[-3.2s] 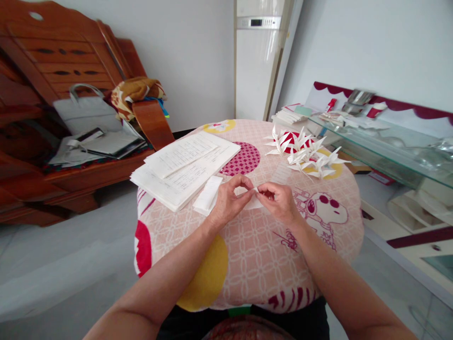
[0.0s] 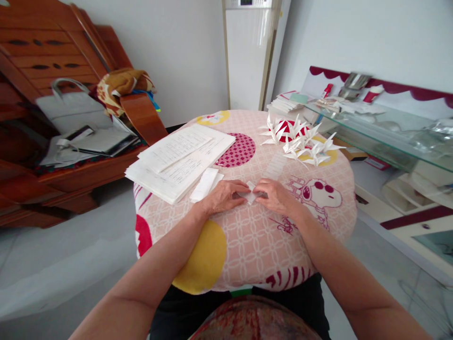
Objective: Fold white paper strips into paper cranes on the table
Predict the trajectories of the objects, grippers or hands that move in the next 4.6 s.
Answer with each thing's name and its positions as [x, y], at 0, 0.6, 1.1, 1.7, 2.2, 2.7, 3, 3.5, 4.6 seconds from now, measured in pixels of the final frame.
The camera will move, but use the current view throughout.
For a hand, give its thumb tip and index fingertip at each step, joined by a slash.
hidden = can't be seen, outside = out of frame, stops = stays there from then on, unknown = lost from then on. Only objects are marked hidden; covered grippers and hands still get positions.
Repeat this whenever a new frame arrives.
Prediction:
small folded white paper: [251, 194] [252, 193] [252, 192] [252, 192] [252, 191] [250, 189] [248, 189] [247, 189] [248, 177]
left hand: [246, 201]/[254, 195] [249, 198]/[253, 196] [248, 196]/[253, 194] [245, 198]/[254, 197] [243, 201]/[254, 200] [246, 207]/[259, 207] [246, 207]/[258, 209] [245, 208]/[259, 210] [240, 177]/[237, 158]
right hand: [258, 197]/[255, 198] [263, 200]/[256, 203] [260, 205]/[254, 206] [260, 207]/[253, 208] [259, 205]/[253, 206] [251, 208]/[246, 194] [248, 205]/[245, 189] [252, 209]/[246, 193] [255, 172]/[255, 171]

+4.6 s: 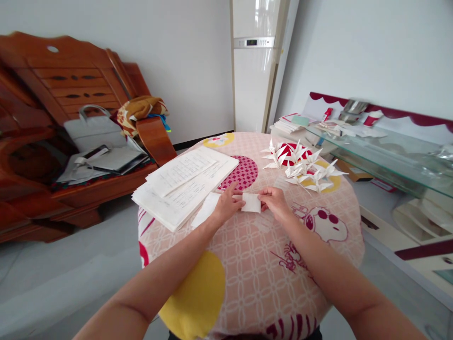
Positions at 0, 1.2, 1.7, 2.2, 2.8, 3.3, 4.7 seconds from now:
left hand: [243, 202]/[240, 182] [248, 206]/[255, 202] [251, 211]/[254, 206] [251, 208]/[253, 209] [247, 204]/[248, 208] [247, 203]/[246, 206] [247, 201]/[249, 202]
right hand: [257, 197]/[258, 197] [261, 201]/[255, 201] [258, 208]/[252, 209] [258, 205]/[255, 211] [257, 205]/[257, 209] [259, 203]/[258, 209] [254, 202]/[252, 206]

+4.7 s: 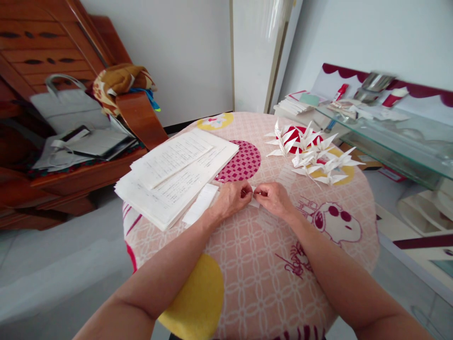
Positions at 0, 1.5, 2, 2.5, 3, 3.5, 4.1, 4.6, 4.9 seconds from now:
left hand: [248, 194]/[250, 195] [248, 191]/[250, 196] [249, 192]/[250, 195] [238, 199]/[232, 207] [245, 198]/[253, 200] [245, 197]/[246, 199] [241, 196]/[241, 200] stops

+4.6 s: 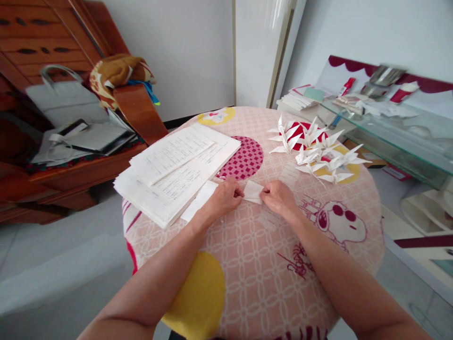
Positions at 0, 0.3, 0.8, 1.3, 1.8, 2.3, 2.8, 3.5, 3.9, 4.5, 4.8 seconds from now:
left hand: [238, 196]/[240, 197] [240, 194]/[239, 198] [246, 194]/[241, 198] [243, 194]/[240, 197] [235, 196]/[242, 189] [243, 198]/[254, 205] [248, 191]/[255, 186] [250, 185]/[244, 187] [254, 182]/[249, 185] [249, 185]/[249, 186] [244, 189]/[246, 194]
right hand: [263, 194]/[262, 197] [263, 194]/[262, 197] [262, 194]/[261, 196] [263, 194]/[261, 196] [263, 194]/[262, 196] [260, 196]/[261, 196] [265, 188]/[265, 192] [259, 186]/[259, 191] [253, 191]/[255, 195] [253, 193]/[256, 198] [258, 191]/[263, 198]

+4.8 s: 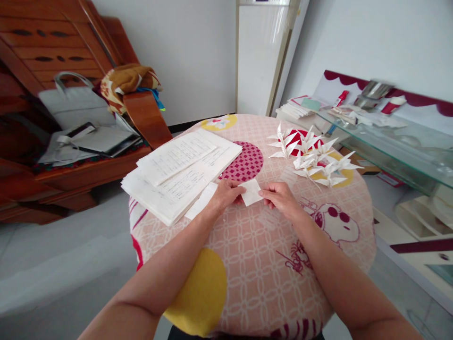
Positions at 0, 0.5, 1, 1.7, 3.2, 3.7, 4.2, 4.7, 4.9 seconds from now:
left hand: [245, 190]/[247, 195] [242, 197]/[251, 198] [245, 206]/[250, 202] [248, 203]/[249, 205] [236, 196]/[238, 197] [243, 200]/[249, 197] [243, 201]/[247, 192] [243, 201]/[248, 195] [243, 202]/[249, 197]
right hand: [258, 192]/[263, 199] [260, 196]/[263, 200] [257, 206]/[251, 206] [254, 201]/[252, 208] [253, 198]/[256, 203] stops

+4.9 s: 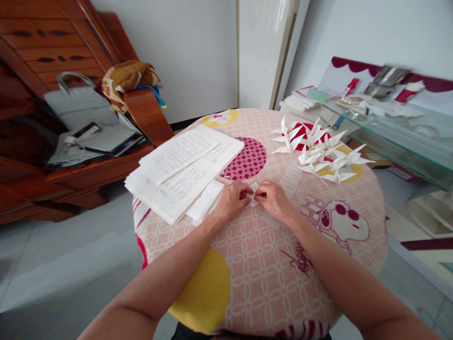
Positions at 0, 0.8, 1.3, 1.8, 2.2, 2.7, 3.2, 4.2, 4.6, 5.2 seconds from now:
small folded white paper: [253, 194] [256, 194] [255, 193] [257, 194] [257, 193] [254, 193] [255, 186] [256, 190] [260, 186] [261, 187]
left hand: [246, 199]/[252, 194] [246, 198]/[251, 194] [245, 198]/[250, 194] [246, 199]/[251, 194] [247, 198]/[251, 194] [248, 196]/[249, 189] [256, 191]/[253, 173] [259, 186]/[253, 191] [250, 173]/[256, 189] [255, 182]/[255, 194]
right hand: [258, 196]/[257, 201] [266, 195]/[265, 200] [260, 196]/[264, 198] [271, 197]/[268, 197] [261, 195]/[264, 193] [259, 195]/[263, 193] [258, 191]/[270, 201] [254, 195]/[254, 201] [257, 191]/[255, 195] [258, 192]/[255, 195]

